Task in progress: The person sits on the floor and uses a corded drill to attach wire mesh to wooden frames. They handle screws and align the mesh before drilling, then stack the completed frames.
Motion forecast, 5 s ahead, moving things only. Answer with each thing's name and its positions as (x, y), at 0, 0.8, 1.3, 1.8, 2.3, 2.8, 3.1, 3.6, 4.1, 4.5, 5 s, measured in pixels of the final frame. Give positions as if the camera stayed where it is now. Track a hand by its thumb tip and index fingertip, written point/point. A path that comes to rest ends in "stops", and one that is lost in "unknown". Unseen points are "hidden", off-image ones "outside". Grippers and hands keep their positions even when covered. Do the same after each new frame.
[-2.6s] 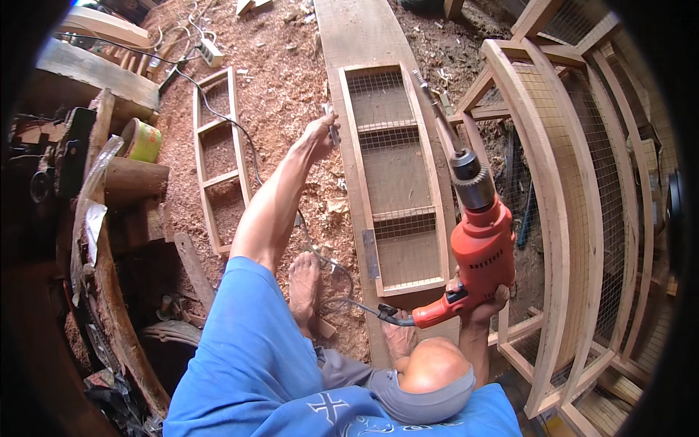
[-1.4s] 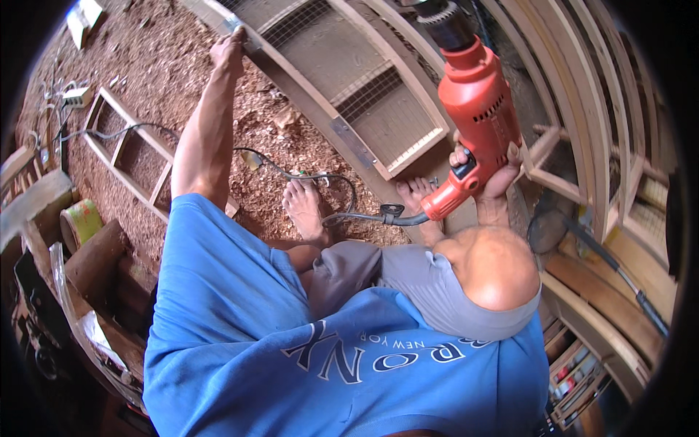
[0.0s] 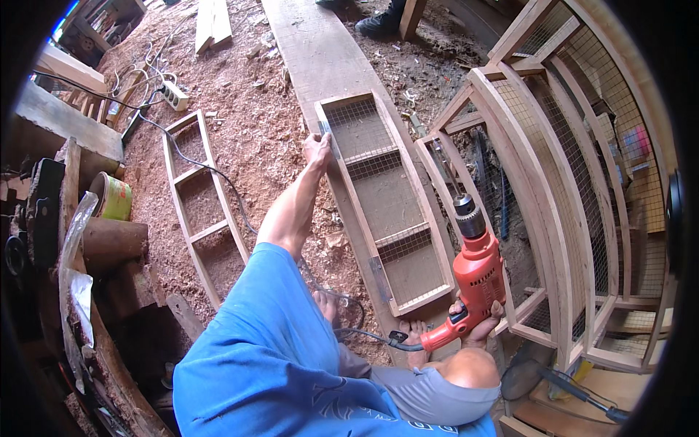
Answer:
red corded drill: (478, 275) (479, 275) (481, 277) (487, 281) (497, 295) (492, 296) (489, 281) (480, 270) (473, 267) (478, 224) (403, 119)
metal hinge: (329, 139) (326, 137) (329, 138) (326, 131) (320, 127) (328, 135) stops
small screw: hidden hidden hidden hidden hidden hidden hidden hidden (418, 146) (390, 142) (368, 139)
left hand: (329, 134)/(324, 141) (329, 133)/(321, 139) (330, 134)/(322, 140) (330, 131)/(318, 137) (322, 127)/(312, 129) (323, 130)/(318, 137) (333, 131)/(329, 144) (370, 143)/(377, 144) (411, 136)/(420, 142) (390, 121)/(401, 119) (365, 139)/(366, 130)
right hand: (498, 302)/(471, 283) (500, 304)/(472, 285) (500, 306)/(475, 284) (506, 312)/(483, 286) (515, 325)/(494, 296) (509, 328)/(482, 309) (508, 310)/(489, 288) (500, 296)/(480, 275) (489, 298)/(470, 279) (497, 255)/(488, 237) (410, 112)/(426, 105)

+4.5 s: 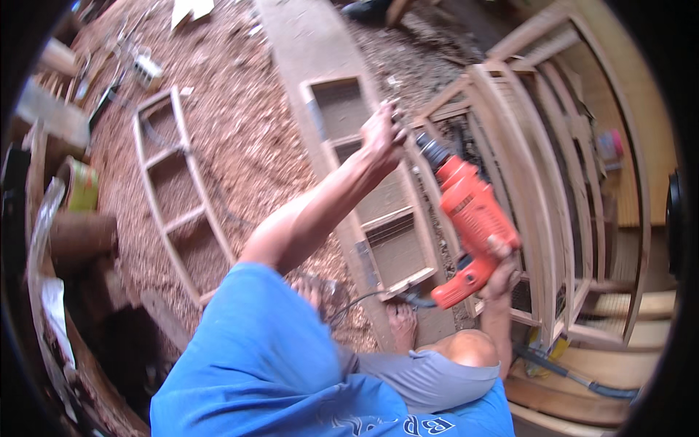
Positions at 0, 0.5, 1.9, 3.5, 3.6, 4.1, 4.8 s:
red corded drill: (472, 210) (409, 105) (397, 98) (392, 102) (391, 99) (385, 98) (385, 97)
small screw: (381, 126) (353, 123) (342, 122) (332, 134) stops
left hand: (384, 105)/(394, 104) (350, 122)/(351, 113) (336, 124)/(343, 115) (325, 123)/(323, 130) (324, 121)/(322, 128) (325, 121)/(322, 129) (323, 132)/(324, 127)
right hand: (492, 239)/(479, 222) (424, 99)/(432, 93) (411, 94)/(420, 87) (406, 101)/(410, 89) (402, 99)/(407, 85) (396, 99)/(403, 86) (396, 98)/(402, 85)

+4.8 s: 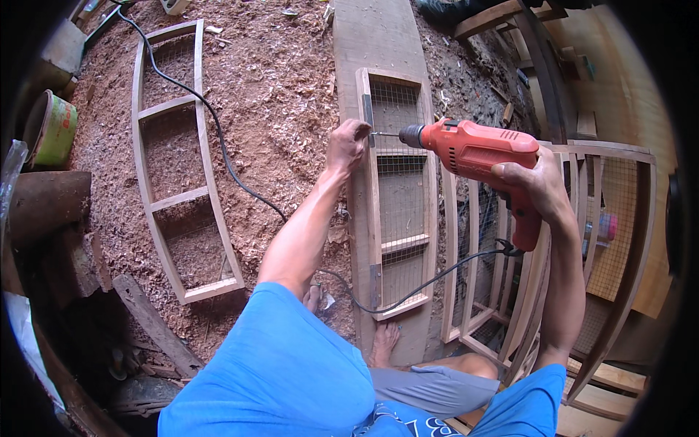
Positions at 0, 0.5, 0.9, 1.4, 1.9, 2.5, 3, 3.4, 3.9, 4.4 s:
red corded drill: (482, 152) (481, 152) (480, 152) (478, 149) (478, 134) (471, 124) (472, 120) (435, 125) (480, 176) (533, 260)
left hand: (366, 130)/(368, 125) (375, 137)/(374, 132) (373, 137)/(373, 132) (374, 136)/(374, 132) (378, 144)/(367, 122) (378, 144)/(366, 122) (377, 144)/(367, 122) (377, 142)/(365, 122) (337, 140)/(329, 127) (360, 151)/(393, 163)
right hand: (502, 170)/(498, 143) (500, 169)/(495, 142) (498, 168)/(493, 140) (498, 166)/(493, 139) (500, 144)/(489, 124) (492, 135)/(482, 115) (478, 123)/(475, 110) (443, 135)/(449, 130) (498, 197)/(496, 171) (562, 299)/(541, 266)

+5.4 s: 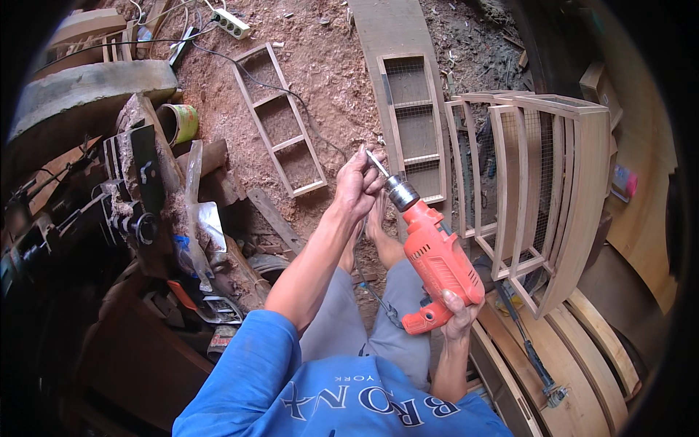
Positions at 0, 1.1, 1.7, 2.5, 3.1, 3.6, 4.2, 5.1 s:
red corded drill: (437, 260) (428, 147) (431, 150) (428, 153) (430, 158) (428, 161) (425, 157) (418, 145)
small screw: (365, 151) hidden (391, 100) (389, 101) (389, 103) (387, 102) (386, 104) hidden
left hand: (357, 147)/(371, 148) (379, 92)/(377, 98) (388, 98)/(392, 103) (387, 100)/(390, 101) (389, 102)/(390, 101) (387, 102)/(387, 99) (386, 103)/(387, 104) (384, 96)/(378, 101)
right hand: (450, 295)/(454, 263) (429, 163)/(443, 160) (433, 167)/(447, 158) (430, 169)/(444, 163) (438, 171)/(439, 169) (450, 174)/(427, 171) (430, 173)/(437, 170) (415, 158)/(433, 156)

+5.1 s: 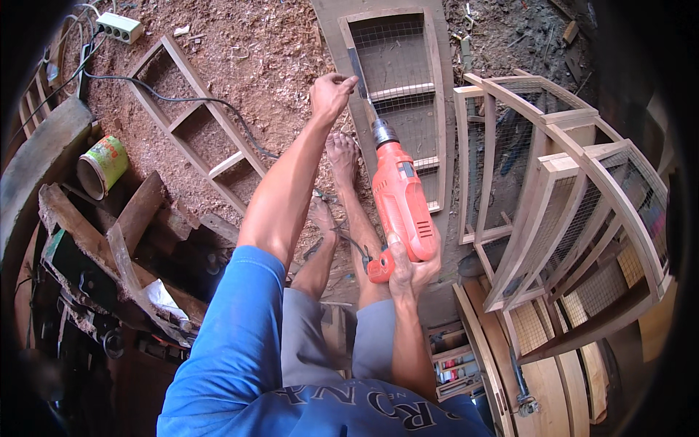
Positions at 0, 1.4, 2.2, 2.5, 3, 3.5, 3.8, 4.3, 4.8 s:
red corded drill: (402, 200) (398, 179) (396, 175) (390, 166) (389, 157) (389, 153) stops
right hand: (393, 236)/(425, 215) (390, 208)/(415, 193) (386, 204)/(413, 191) (380, 196)/(415, 175) (376, 186)/(410, 168) (376, 185)/(413, 160) stops

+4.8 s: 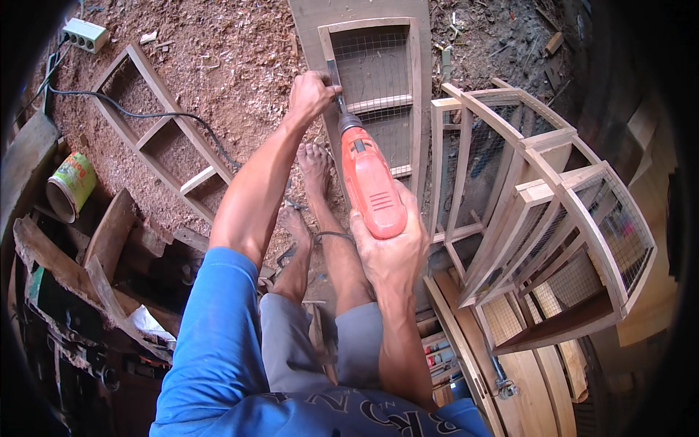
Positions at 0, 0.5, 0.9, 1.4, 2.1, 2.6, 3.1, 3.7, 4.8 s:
red corded drill: (369, 180) (378, 178) (372, 178) (371, 174) (371, 172) (376, 171) (421, 215) (404, 203) (387, 178)
left hand: (339, 87)/(329, 93) (340, 89)/(330, 94) (341, 88)/(330, 93) (341, 92)/(332, 90) (339, 89)/(330, 90) (341, 90)/(327, 95) (341, 87)/(328, 93) (331, 49)/(321, 52) (303, 89)/(305, 81)
right hand: (363, 213)/(394, 186) (371, 208)/(402, 180) (368, 213)/(399, 179) (367, 211)/(398, 173) (368, 208)/(397, 167) (375, 207)/(404, 169) (420, 250)/(439, 226) (397, 234)/(409, 212) (362, 187)/(379, 160)

